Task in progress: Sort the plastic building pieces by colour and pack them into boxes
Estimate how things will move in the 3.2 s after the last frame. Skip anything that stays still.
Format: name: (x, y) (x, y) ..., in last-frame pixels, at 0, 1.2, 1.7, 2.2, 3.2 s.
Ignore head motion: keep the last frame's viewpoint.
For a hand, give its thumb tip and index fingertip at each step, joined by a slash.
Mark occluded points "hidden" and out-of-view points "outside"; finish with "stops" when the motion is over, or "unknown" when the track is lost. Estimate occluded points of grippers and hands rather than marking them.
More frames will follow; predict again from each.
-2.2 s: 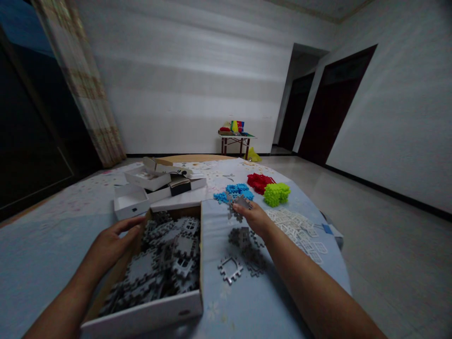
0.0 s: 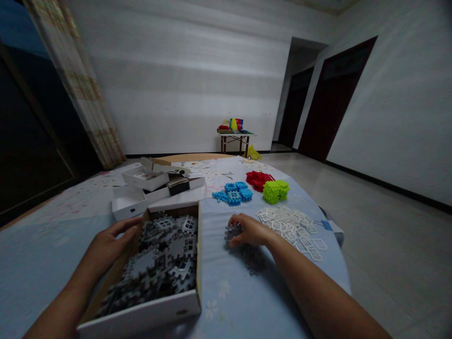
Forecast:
bunch of grey gear pieces: (254, 259) (253, 251) (236, 232) (237, 230) (229, 230)
right hand: (232, 248)/(229, 228) (248, 260)/(243, 227) (227, 248)/(228, 222) (246, 216)/(246, 208) (230, 233)/(229, 222)

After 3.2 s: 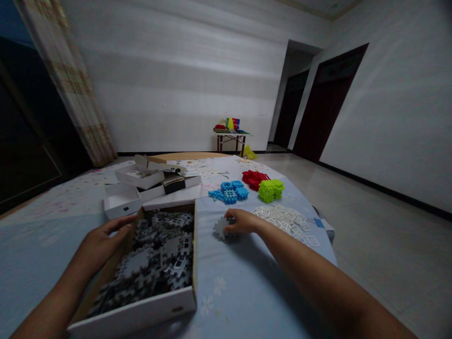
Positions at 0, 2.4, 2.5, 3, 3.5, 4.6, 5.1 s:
yellow and white shoebox base: (145, 270) (150, 262) (152, 263) (156, 257) (151, 243) (139, 253) (142, 256)
yellow BOBDOG shoebox lid: (153, 165) (153, 165) (153, 165) (153, 165) (153, 165) (165, 160) (202, 171)
bunch of grey gear pieces: (225, 229) (168, 223) (168, 223) (168, 223) (168, 223) (168, 223) hidden
left hand: (132, 226)/(134, 220) (117, 237)/(116, 240) (120, 238)/(118, 241) (122, 238)/(123, 242) (124, 236)/(128, 241) (127, 240)/(133, 242) (108, 252)/(120, 250)
right hand: (226, 232)/(225, 221) (225, 229)/(218, 226) (225, 229)/(218, 227) (225, 227)/(218, 227) (219, 215)/(215, 215) (182, 171)/(173, 171) (233, 176)/(240, 158)

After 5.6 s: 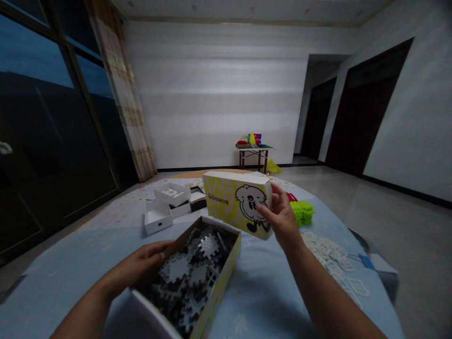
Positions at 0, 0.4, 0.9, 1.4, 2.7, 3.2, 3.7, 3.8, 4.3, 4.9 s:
yellow and white shoebox base: (191, 278) (196, 301) stops
yellow BOBDOG shoebox lid: (238, 202) (241, 199) (214, 239) (193, 241) (199, 239) (203, 234) (193, 244) (195, 249) (198, 256) (201, 264)
left hand: (170, 253)/(182, 245) (172, 228)/(175, 228) (154, 226)/(166, 222) (152, 225)/(150, 219) (158, 230)/(165, 230) (162, 240)/(164, 225) (149, 258)/(144, 242) (153, 264)/(147, 250) (161, 279)/(148, 267) (165, 292)/(149, 281)
right hand: (260, 206)/(271, 184) (273, 198)/(277, 180) (253, 211)/(246, 209) (251, 209)/(251, 206) (243, 214)/(235, 217) unknown

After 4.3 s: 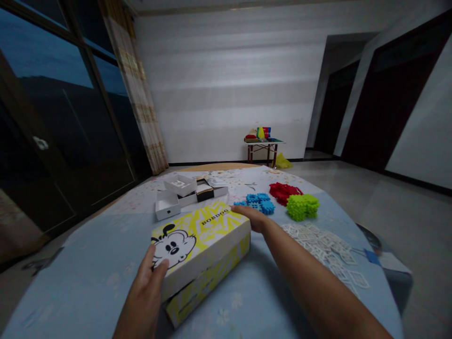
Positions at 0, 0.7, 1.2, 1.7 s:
yellow and white shoebox base: (207, 282) (207, 282) (208, 276) (203, 263)
left hand: (165, 255)/(155, 245) (167, 265)/(156, 256) (172, 257)/(158, 248) (174, 240)/(164, 232)

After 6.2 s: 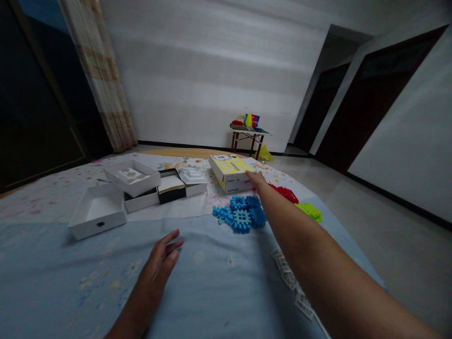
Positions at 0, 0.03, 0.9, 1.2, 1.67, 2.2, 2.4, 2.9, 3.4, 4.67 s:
white moulded insert tray: (192, 175) (192, 175) (192, 175) (192, 175) (192, 175) (185, 175) (186, 178) (180, 204) (187, 205) (193, 220)
shallow white box: (196, 188) (196, 188) (196, 188) (196, 188) (196, 188) (189, 188) (189, 191) (176, 219) (182, 219) (185, 238)
small black box: (170, 186) (170, 186) (170, 186) (170, 186) (170, 186) (170, 186) (170, 186) (170, 186) (145, 198) (142, 226)
white box with brown interior: (142, 200) (142, 200) (142, 200) (142, 200) (142, 200) (142, 200) (142, 200) (142, 200) (142, 200) (54, 269)
white box with moulded insert: (133, 176) (133, 176) (133, 176) (133, 176) (133, 176) (133, 176) (133, 176) (133, 176) (133, 176) (77, 217)
left hand: (174, 248)/(176, 234) (175, 248)/(177, 234) (177, 248)/(179, 234) (177, 249)/(179, 234) (179, 249)/(181, 234) (177, 252)/(180, 235) (177, 252)/(179, 235) (166, 249)/(166, 233) (142, 217)/(139, 203) (120, 257)/(128, 245)

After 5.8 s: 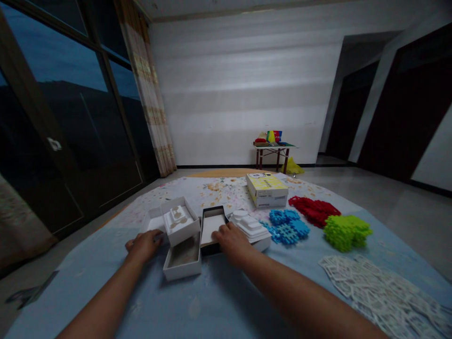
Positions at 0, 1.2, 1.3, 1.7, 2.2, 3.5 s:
white moulded insert tray: (249, 224) (248, 226) (249, 227) (268, 240) (307, 224) (263, 243)
shallow white box: (256, 242) (256, 242) (256, 242) (256, 242) (263, 243) (290, 331)
small black box: (213, 230) (229, 256) (228, 255) (223, 249) stops
right hand: (221, 243)/(215, 240) (247, 243)/(255, 219) (250, 244)/(257, 221) (288, 252)/(280, 235) (326, 241)/(319, 218) (313, 268)/(299, 254)

